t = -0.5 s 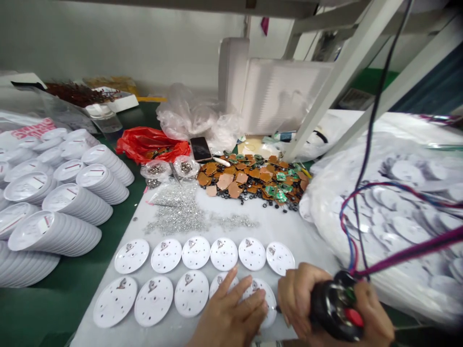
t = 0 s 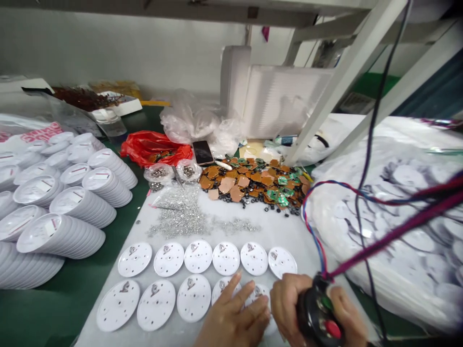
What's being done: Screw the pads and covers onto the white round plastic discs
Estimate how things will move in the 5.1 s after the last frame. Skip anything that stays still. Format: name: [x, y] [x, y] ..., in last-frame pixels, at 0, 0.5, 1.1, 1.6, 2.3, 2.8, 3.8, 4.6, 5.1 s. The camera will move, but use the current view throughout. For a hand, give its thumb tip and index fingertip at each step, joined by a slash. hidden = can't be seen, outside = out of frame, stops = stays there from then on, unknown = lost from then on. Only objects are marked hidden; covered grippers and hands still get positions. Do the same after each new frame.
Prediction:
black electric screwdriver: [318, 313] [373, 282] [293, 214] [282, 209] [331, 222] [336, 236] [281, 281] [267, 217] [308, 227]
left hand: [267, 315]/[270, 313] [240, 238]/[255, 228] [224, 235]/[238, 232] [238, 240]/[246, 239] [257, 251]/[256, 261] [255, 263]/[258, 272] unknown
right hand: [342, 283]/[298, 335] [435, 283]/[353, 292] [322, 192]/[282, 220] [311, 186]/[269, 214] [381, 191]/[325, 225] [398, 207]/[329, 244] [299, 258]/[260, 306] [285, 199]/[253, 221] [359, 197]/[300, 230]

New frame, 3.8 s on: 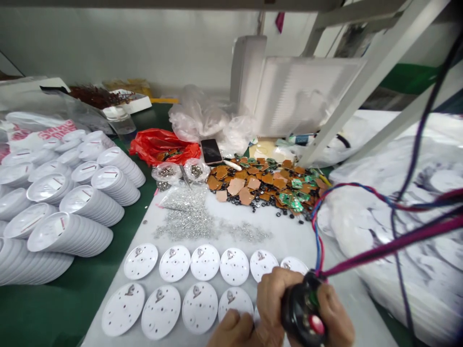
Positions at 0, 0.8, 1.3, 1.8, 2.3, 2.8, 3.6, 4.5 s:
black electric screwdriver: [302, 310] [283, 228] [338, 248] [400, 283] outside outside outside outside
right hand: [326, 285]/[276, 336] [307, 210]/[267, 231] [412, 217]/[329, 251] outside/[393, 293] outside outside outside outside

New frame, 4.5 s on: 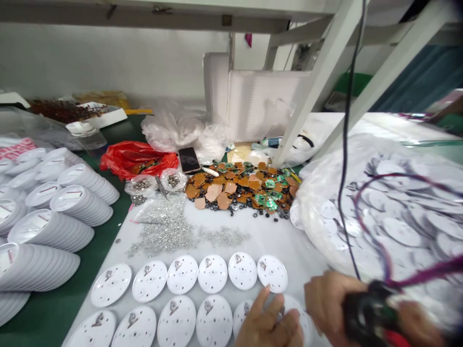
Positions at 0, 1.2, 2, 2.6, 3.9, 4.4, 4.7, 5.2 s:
black electric screwdriver: [369, 318] [276, 204] [292, 214] [356, 252] [323, 325] [299, 265] [283, 225] [248, 191]
left hand: [291, 325]/[293, 329] [222, 241]/[237, 235] [257, 251]/[256, 249] [277, 285]/[278, 298] unknown
right hand: [414, 305]/[341, 338] [307, 190]/[272, 213] [352, 195]/[291, 226] [421, 215]/[358, 268] [347, 306]/[310, 343] unknown

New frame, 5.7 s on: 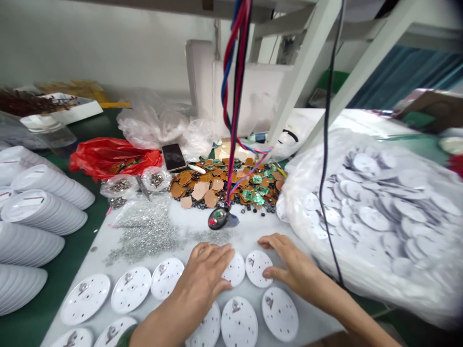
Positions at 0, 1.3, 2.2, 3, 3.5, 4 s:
white round plastic disc: [234, 269] [175, 299] hidden hidden hidden hidden
white round plastic disc: [259, 268] [257, 294] [198, 279] hidden hidden outside
left hand: [225, 277]/[237, 254] [186, 305]/[203, 263] [143, 305]/[181, 244] outside/[146, 315] outside outside
right hand: [269, 270]/[259, 247] [261, 304]/[248, 268] [211, 286]/[186, 262] unknown

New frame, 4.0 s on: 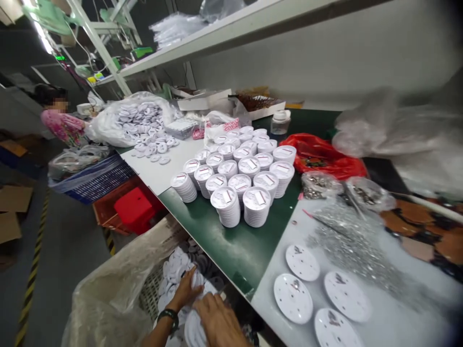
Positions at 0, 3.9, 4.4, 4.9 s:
stack of white plastic covers: [226, 206] [226, 206] [225, 207] [232, 224]
left hand: [201, 276]/[198, 269] [185, 257]/[174, 246] [235, 222]/[206, 206] [237, 240]/[223, 227]

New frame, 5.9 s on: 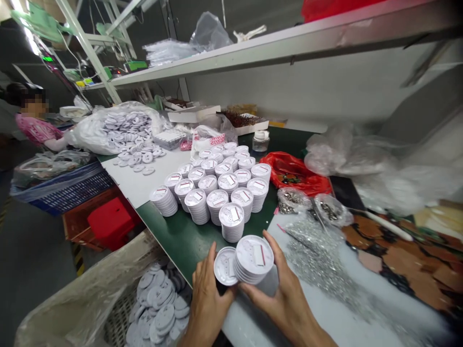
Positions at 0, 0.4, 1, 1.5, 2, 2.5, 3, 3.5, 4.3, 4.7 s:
short stack of white plastic covers: [254, 259] [282, 287] [286, 294] [340, 329] outside outside outside outside hidden hidden
white round cover with red stripe: hidden hidden hidden hidden [322, 324] [311, 315] stops
white round cover with red stripe: hidden hidden hidden hidden hidden outside [355, 346] stops
left hand: [225, 279]/[213, 245] [233, 283]/[211, 241] [260, 324]/[256, 281] [272, 308]/[273, 265] outside/[335, 298] outside/[386, 333] outside outside unknown
right hand: [247, 276]/[265, 234] [282, 301]/[291, 259] [288, 308]/[303, 261] [336, 340]/[350, 296] outside/[378, 322] outside outside outside unknown

